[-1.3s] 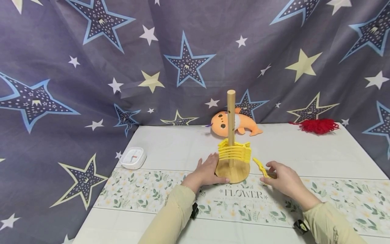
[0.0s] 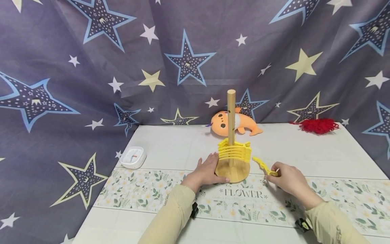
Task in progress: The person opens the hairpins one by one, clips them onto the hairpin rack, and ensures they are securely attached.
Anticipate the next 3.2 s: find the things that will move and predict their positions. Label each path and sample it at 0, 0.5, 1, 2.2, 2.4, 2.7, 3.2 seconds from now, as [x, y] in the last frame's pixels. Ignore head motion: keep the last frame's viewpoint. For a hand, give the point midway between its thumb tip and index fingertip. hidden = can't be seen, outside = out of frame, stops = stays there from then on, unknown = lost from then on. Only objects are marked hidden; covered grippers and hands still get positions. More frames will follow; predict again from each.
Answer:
yellow plastic hairpin: [265, 168] [268, 158] [273, 145] [253, 140] [249, 140] [244, 141] hidden
right hand: [264, 175] [269, 165] [274, 152] [262, 144] [256, 143] [247, 141] unknown

